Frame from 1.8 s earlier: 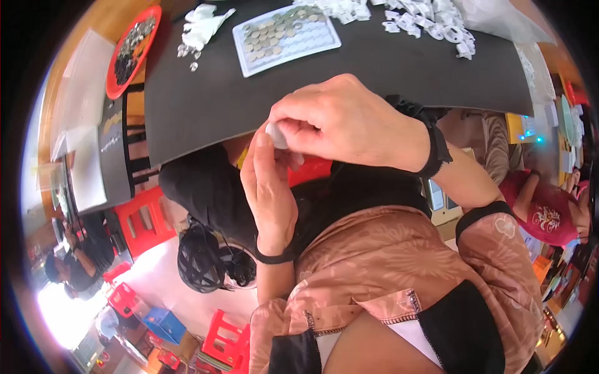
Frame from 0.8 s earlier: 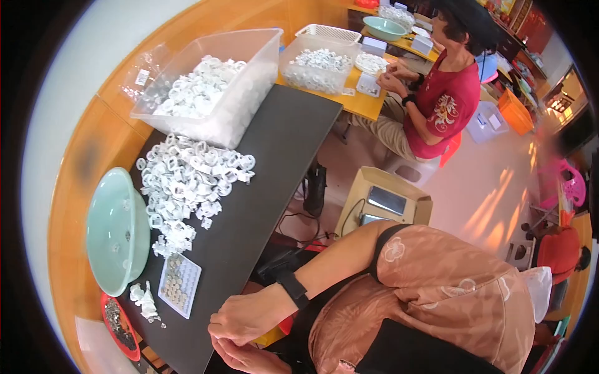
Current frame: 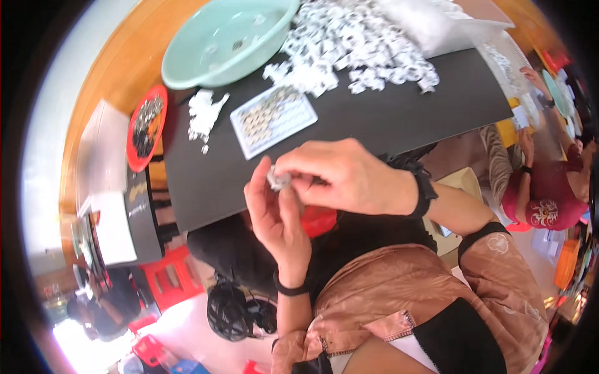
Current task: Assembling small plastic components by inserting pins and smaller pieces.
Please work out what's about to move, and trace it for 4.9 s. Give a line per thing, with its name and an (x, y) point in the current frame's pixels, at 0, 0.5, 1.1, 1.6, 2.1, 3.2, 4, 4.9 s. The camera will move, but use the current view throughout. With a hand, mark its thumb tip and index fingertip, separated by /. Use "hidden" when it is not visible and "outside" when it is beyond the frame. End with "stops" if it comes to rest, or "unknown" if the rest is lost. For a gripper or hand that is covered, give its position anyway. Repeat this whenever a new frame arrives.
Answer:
round white LED housing: (278, 179) (276, 184) (275, 183) (278, 185) (289, 186) (288, 187) (268, 196) (260, 197)
small white plastic cover: hidden hidden (277, 180) (280, 182) (291, 183) hidden hidden (265, 191)
left hand: (284, 185)/(263, 161) (283, 193)/(262, 168) (275, 199)/(259, 172) (282, 197)/(254, 174) (286, 197)/(277, 173) (293, 192)/(285, 174) (276, 199)/(265, 184) (260, 199)/(256, 180)
right hand: (301, 188)/(282, 172) (295, 192)/(294, 181) (296, 195)/(296, 186) (299, 197)/(291, 185) (308, 195)/(295, 182) (302, 195)/(296, 186) (281, 197)/(275, 192) (277, 203)/(272, 193)

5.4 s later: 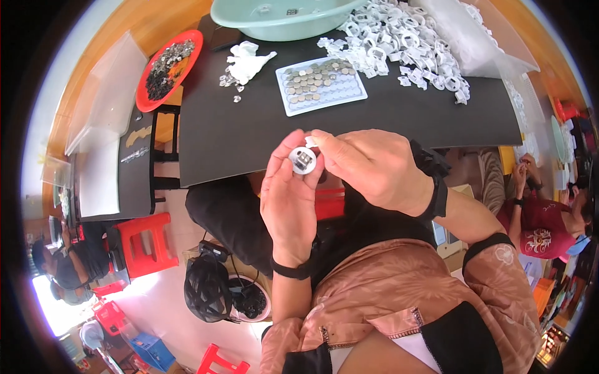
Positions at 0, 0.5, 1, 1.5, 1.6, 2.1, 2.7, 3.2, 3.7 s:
round white LED housing: (302, 160) (310, 174) (267, 99) (257, 74) (256, 70) (248, 50) (254, 48) (252, 49) (142, 81)
small white plastic cover: (311, 141) (312, 150) (288, 77) (264, 8) (264, 10) (265, 23) (270, 22) (269, 21) (266, 82)
left hand: (278, 158)/(292, 134) (299, 158)/(308, 148) (282, 86)/(291, 83) (249, 12)/(260, 15) (249, 13)/(261, 16) (223, 37)/(254, 26) (248, 49)/(256, 25) (248, 50)/(256, 31) (122, 88)/(133, 56)
right hand: (336, 155)/(322, 137) (332, 146)/(318, 131) (305, 70)/(304, 73) outside outside/(280, 5) (272, 10)/(276, 23) (275, 9)/(279, 20) (277, 9)/(280, 22) (271, 70)/(278, 72)

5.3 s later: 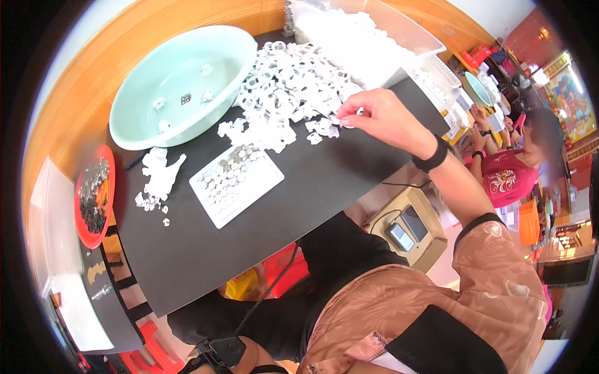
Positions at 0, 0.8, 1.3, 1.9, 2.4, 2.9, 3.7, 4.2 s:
round white LED housing: hidden hidden hidden hidden (154, 194) (157, 193) (148, 172) (151, 172)
small white plastic cover: hidden (330, 199) (335, 172) (174, 149) (133, 168) (141, 165) (142, 154) (142, 162)
right hand: (346, 119)/(342, 116) (342, 225)/(330, 200) (342, 170)/(334, 166) (182, 138)/(178, 146) (134, 159)/(136, 154) (149, 159)/(151, 158) (146, 150)/(149, 152) (146, 154)/(150, 157)

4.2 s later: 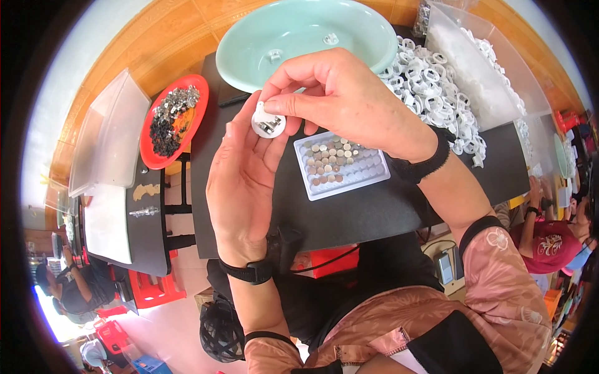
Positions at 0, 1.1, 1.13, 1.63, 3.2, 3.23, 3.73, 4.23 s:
round white LED housing: (269, 122) (276, 100) (276, 99) (275, 95) (272, 115) (272, 115) (272, 119) (269, 119)
small white plastic cover: (263, 109) (269, 82) (269, 82) (267, 78) (275, 111) (275, 112) (274, 116) (270, 116)
left hand: (222, 122)/(261, 99) (176, 137)/(216, 123) (177, 136)/(216, 123) (194, 134)/(212, 118) (251, 124)/(258, 95) (251, 124)/(258, 95) (249, 125)/(260, 96) (258, 126)/(257, 95)
right hand: (273, 104)/(273, 107) (281, 78)/(276, 86) (280, 78)/(276, 84) (278, 75)/(272, 78) (287, 101)/(284, 101) (287, 101)/(283, 101) (287, 106)/(284, 110) (289, 111)/(275, 104)

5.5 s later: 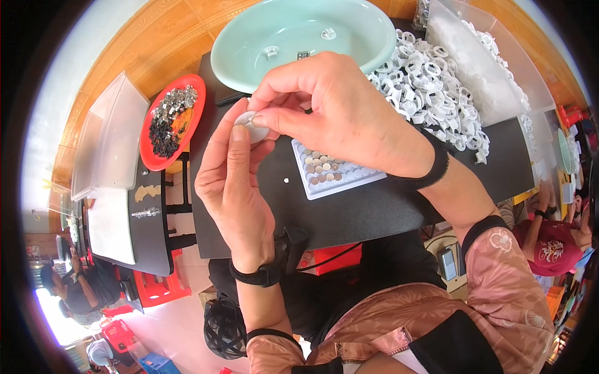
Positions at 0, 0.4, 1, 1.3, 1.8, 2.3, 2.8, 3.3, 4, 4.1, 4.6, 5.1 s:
round white LED housing: (251, 126) (248, 126) (255, 111) (256, 111) (260, 111) (254, 113) (241, 129) (246, 122) (234, 120) (234, 121) (235, 123) (246, 117)
small white plastic cover: (255, 122) (252, 123) (260, 108) (260, 108) (265, 106) (259, 111) hidden hidden hidden hidden hidden (249, 116)
left hand: (236, 129)/(240, 104) (241, 127)/(240, 101) (248, 123)/(242, 93) (252, 125)/(240, 95) (253, 124)/(246, 92) (242, 128)/(242, 103) (234, 133)/(247, 111) (233, 130)/(238, 107) (226, 128)/(222, 114) (223, 129)/(223, 113) (224, 131)/(225, 115) (239, 125)/(234, 108)
right hand: (266, 113)/(264, 109) (265, 116)/(262, 110) (265, 105)/(266, 101) (269, 116)/(277, 107) (268, 115)/(275, 99) (273, 107)/(271, 108) (271, 95)/(263, 91) (273, 127)/(271, 120) (263, 126)/(268, 122) (262, 129)/(265, 123) (264, 128)/(264, 122) (269, 115)/(275, 111)

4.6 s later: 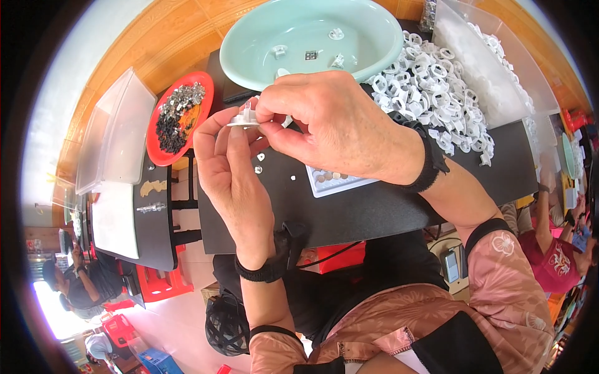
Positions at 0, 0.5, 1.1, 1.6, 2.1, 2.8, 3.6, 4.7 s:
round white LED housing: (244, 120) (255, 114) (350, 68) (350, 68) hidden hidden hidden hidden
white plastic ring housing: hidden hidden hidden hidden hidden hidden (445, 139) (380, 153)
left hand: (233, 126)/(235, 111) (249, 121)/(243, 104) (248, 123)/(242, 103) (252, 125)/(248, 98) (235, 129)/(235, 100) (224, 130)/(226, 99) (360, 156)/(360, 127) (369, 154)/(373, 132)
right hand: (273, 125)/(274, 119) (279, 112)/(284, 109) (364, 52)/(370, 51) (399, 111)/(396, 107) (392, 127)/(381, 119) (472, 141)/(468, 133) (449, 139)/(451, 137) (402, 153)/(394, 158)

